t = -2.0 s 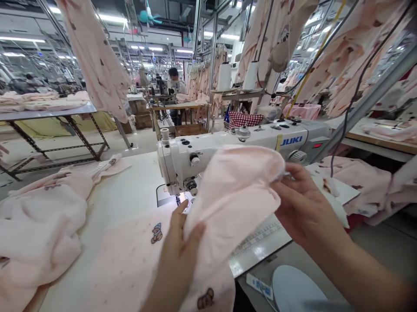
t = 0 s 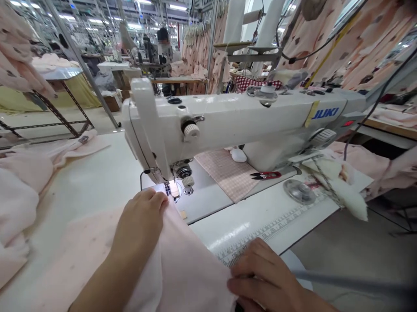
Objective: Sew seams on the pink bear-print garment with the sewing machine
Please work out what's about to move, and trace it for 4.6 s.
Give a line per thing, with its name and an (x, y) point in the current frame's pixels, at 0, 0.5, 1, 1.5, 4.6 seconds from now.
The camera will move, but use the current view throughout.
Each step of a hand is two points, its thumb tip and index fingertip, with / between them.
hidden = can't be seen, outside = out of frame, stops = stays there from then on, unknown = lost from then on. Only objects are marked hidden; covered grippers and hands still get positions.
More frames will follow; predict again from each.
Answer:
pink bear-print garment: (179, 269) (180, 267) (169, 266) (170, 260) hidden
left hand: (163, 200)/(165, 207) (165, 199)/(168, 205) (170, 224)/(173, 204) (168, 219)/(174, 203) unknown
right hand: (242, 290)/(230, 292) (238, 290)/(228, 287) (230, 306)/(216, 294) (222, 298)/(210, 285) outside/(228, 303)

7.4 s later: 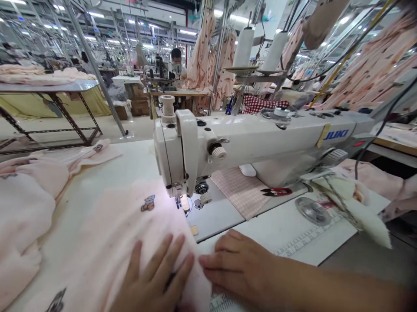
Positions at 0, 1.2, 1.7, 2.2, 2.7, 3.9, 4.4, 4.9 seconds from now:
pink bear-print garment: (130, 243) (143, 298) outside hidden outside (86, 271) (97, 283) (95, 284)
left hand: (186, 294)/(193, 258) (161, 232)/(165, 222) (136, 227)/(141, 230) unknown
right hand: (213, 288)/(207, 277) outside (242, 282)/(203, 268) unknown

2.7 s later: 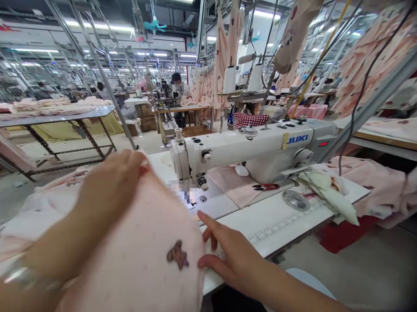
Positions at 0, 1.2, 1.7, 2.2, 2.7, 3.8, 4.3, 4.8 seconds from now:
pink bear-print garment: (147, 251) (139, 232) (143, 242) (142, 241) (136, 238) (153, 245) (156, 244) (143, 235)
left hand: (144, 177)/(141, 167) (167, 227)/(177, 228) (187, 223)/(191, 228) (181, 215)/(184, 220) (175, 220)/(180, 222) (188, 216)/(188, 219) (188, 207)/(186, 213) (187, 235)/(194, 220)
right hand: (203, 271)/(199, 224) (182, 258)/(195, 259) (191, 293)/(183, 287) (180, 284)/(192, 284) (197, 300)/(184, 275) (210, 281)/(212, 286) (214, 287)/(207, 276) (212, 268)/(208, 268)

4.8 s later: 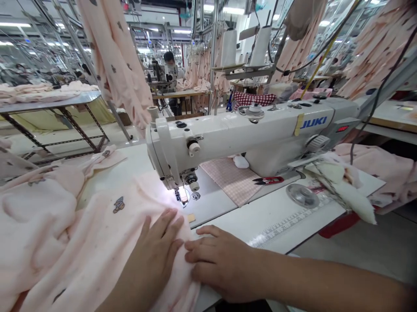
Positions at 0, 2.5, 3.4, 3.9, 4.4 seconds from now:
pink bear-print garment: (117, 243) (121, 217) (118, 217) (121, 206) (181, 239)
left hand: (174, 237)/(183, 219) (146, 249)/(164, 235) (172, 220)/(181, 208) (166, 213)/(175, 199) (175, 223)/(179, 213)
right hand: (202, 279)/(198, 278) (195, 232)/(190, 225) (197, 185)/(195, 187) unknown

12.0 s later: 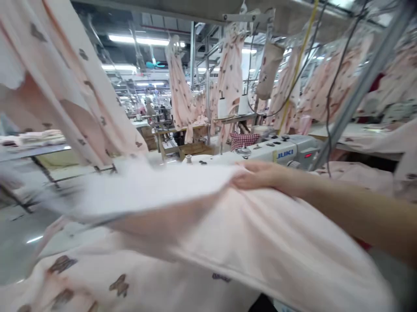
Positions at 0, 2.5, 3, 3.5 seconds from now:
pink bear-print garment: hidden (145, 258) (147, 252) (159, 246)

